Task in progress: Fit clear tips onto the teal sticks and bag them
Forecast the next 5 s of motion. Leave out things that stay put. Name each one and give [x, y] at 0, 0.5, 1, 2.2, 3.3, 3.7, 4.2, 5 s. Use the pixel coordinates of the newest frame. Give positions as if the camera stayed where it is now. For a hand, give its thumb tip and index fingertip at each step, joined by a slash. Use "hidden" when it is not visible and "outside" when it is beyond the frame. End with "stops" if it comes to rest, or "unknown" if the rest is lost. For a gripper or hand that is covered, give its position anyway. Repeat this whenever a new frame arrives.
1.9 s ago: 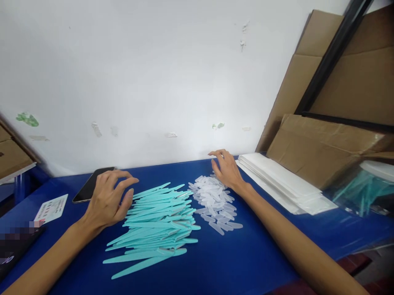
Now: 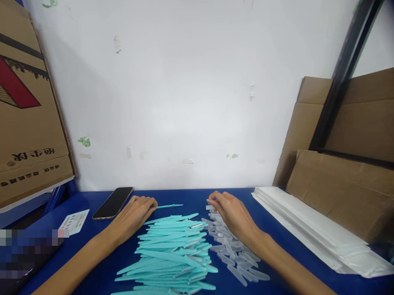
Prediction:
teal plastic stick: [164, 206] [182, 214] [183, 216] [185, 215] [184, 206] [187, 209] [186, 208] [189, 212]
clear plastic tip: [209, 201] [206, 209] [204, 212] [209, 204] [211, 206] [209, 207] [208, 206] [206, 211]
left hand: [156, 207]/[155, 210] [166, 215]/[172, 218] [164, 218]/[177, 219] [168, 216]/[178, 214] [163, 211]/[175, 207] [165, 214]/[177, 209] [164, 213]/[176, 208] [166, 216]/[180, 210]
right hand: [210, 200]/[210, 205] [208, 205]/[205, 205] [208, 207]/[199, 210] [209, 206]/[209, 202] [212, 206]/[207, 207] [211, 209]/[205, 206] [211, 209]/[203, 203] [209, 213]/[201, 208]

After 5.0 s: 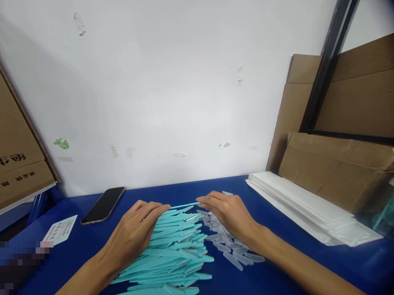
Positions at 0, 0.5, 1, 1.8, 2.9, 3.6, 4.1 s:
teal plastic stick: [179, 206] [181, 211] [176, 211] [150, 206] [150, 209] stops
teal plastic stick: hidden hidden hidden [171, 213] [170, 214] [157, 206] [167, 208]
clear plastic tip: [199, 203] [195, 208] [191, 208] [167, 203] stops
left hand: [157, 214]/[170, 206] [150, 219]/[172, 213] [151, 217]/[174, 210] [142, 206]/[146, 208] [149, 214]/[148, 219] [151, 206]/[150, 212] [163, 211]/[164, 209]
right hand: [202, 205]/[194, 201] [202, 212]/[194, 209] [203, 215]/[191, 210] [205, 209]/[202, 213] [206, 215]/[205, 216] [206, 204]/[204, 206] [204, 202]/[197, 186]

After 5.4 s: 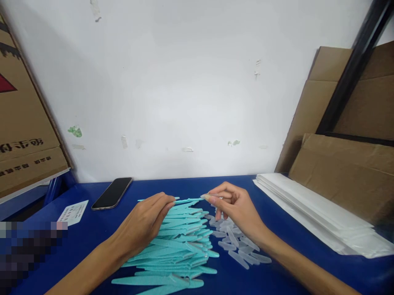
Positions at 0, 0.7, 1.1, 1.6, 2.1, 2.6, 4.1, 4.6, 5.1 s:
teal plastic stick: [181, 202] [182, 202] [183, 204] [184, 211] [185, 211] [160, 193] [167, 198] stops
teal plastic stick: [181, 206] [181, 206] [181, 206] [181, 206] [181, 206] [181, 206] [178, 205] [177, 202] [174, 196]
clear plastic tip: [206, 197] [206, 196] [204, 200] [200, 209] [199, 212] [172, 193] [170, 197] stops
left hand: [171, 205]/[177, 203] [172, 207]/[178, 203] [173, 208]/[178, 205] [176, 214]/[182, 210] [177, 215]/[183, 214] [157, 193]/[158, 195] [164, 205]/[167, 210] [163, 202]/[164, 206] [162, 196]/[163, 200]
right hand: [207, 197]/[209, 199] [209, 196]/[210, 198] [206, 200]/[207, 201] [202, 211]/[201, 210] [203, 211]/[201, 213] [220, 189]/[214, 188] [207, 209]/[198, 203] [216, 203]/[213, 205] [213, 204]/[212, 206]

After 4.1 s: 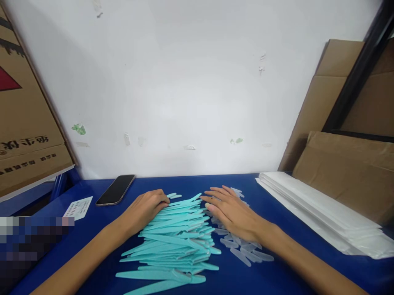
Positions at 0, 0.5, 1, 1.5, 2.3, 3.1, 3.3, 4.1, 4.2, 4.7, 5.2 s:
teal plastic stick: [180, 202] [179, 200] [177, 193] [179, 188] [188, 196] [186, 195] [187, 198] [164, 183] [160, 186] [169, 191] [169, 191]
clear plastic tip: hidden hidden [212, 202] [213, 201] [211, 196] [207, 195] [205, 199] [179, 179] [175, 183] [178, 190] [178, 190]
left hand: [167, 202]/[169, 207] [165, 199]/[166, 203] [164, 194]/[165, 197] [162, 194]/[172, 189] [170, 195]/[177, 196] [170, 195]/[176, 197] [173, 199]/[180, 198] [153, 185]/[155, 186] [151, 186]/[152, 188] [167, 199]/[168, 201] [165, 198]/[164, 206]
right hand: [209, 207]/[200, 200] [218, 200]/[216, 203] [215, 202]/[214, 204] [215, 201]/[215, 205] [214, 195]/[211, 195] [214, 196]/[210, 195] [212, 201]/[207, 199] [218, 192]/[209, 185] [218, 193]/[210, 189] [219, 193]/[211, 192] [221, 196]/[219, 197]

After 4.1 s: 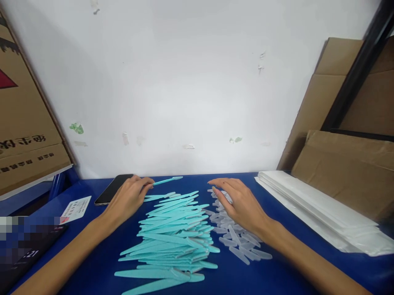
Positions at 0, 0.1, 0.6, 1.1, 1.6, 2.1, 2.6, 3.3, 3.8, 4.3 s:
teal plastic stick: [162, 182] [158, 185] [167, 190] stops
teal plastic stick: [177, 199] [177, 199] [177, 199] [176, 197] [175, 194] [183, 188] [186, 190] [184, 194] [159, 187] [169, 187]
clear plastic tip: [177, 178] [174, 182] [177, 189] stops
clear plastic tip: hidden hidden hidden hidden [220, 195] [214, 186] [209, 190] [203, 195] [175, 185] [176, 185]
left hand: [152, 184]/[153, 185] [149, 186]/[151, 188] [166, 198]/[167, 201] [163, 198]/[162, 205] [161, 191]/[161, 196] [164, 189]/[167, 191] [166, 191]/[167, 195] [165, 191]/[175, 192] [145, 188]/[146, 193] [163, 195]/[163, 197]
right hand: [216, 191]/[208, 184] [217, 192]/[208, 188] [217, 192]/[210, 191] [220, 195]/[218, 196] [220, 193]/[220, 198] [220, 187]/[214, 186] [216, 193]/[207, 188] [209, 199]/[201, 191] [219, 188]/[214, 189] [217, 195]/[209, 189]

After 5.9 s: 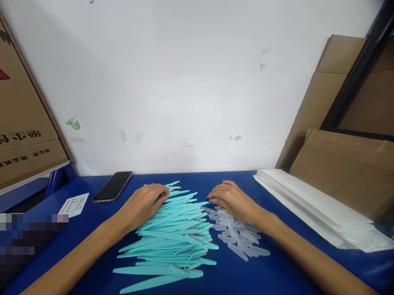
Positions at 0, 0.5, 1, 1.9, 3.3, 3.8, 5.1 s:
teal plastic stick: [174, 194] [174, 194] [175, 193] [179, 192] [182, 193] [185, 199] [161, 190]
clear plastic tip: hidden hidden [213, 199] [214, 190] [209, 190] [201, 198] [176, 188]
left hand: [167, 195]/[167, 198] [168, 196]/[169, 198] [169, 196]/[169, 198] [172, 195]/[176, 195] [170, 194]/[176, 195] [174, 199]/[181, 199] [156, 192]/[158, 194]
right hand: [212, 199]/[207, 201] [211, 201]/[209, 204] [210, 201]/[210, 203] [215, 189]/[214, 191] [212, 194]/[206, 189] [208, 201]/[201, 197] [218, 186]/[213, 186]

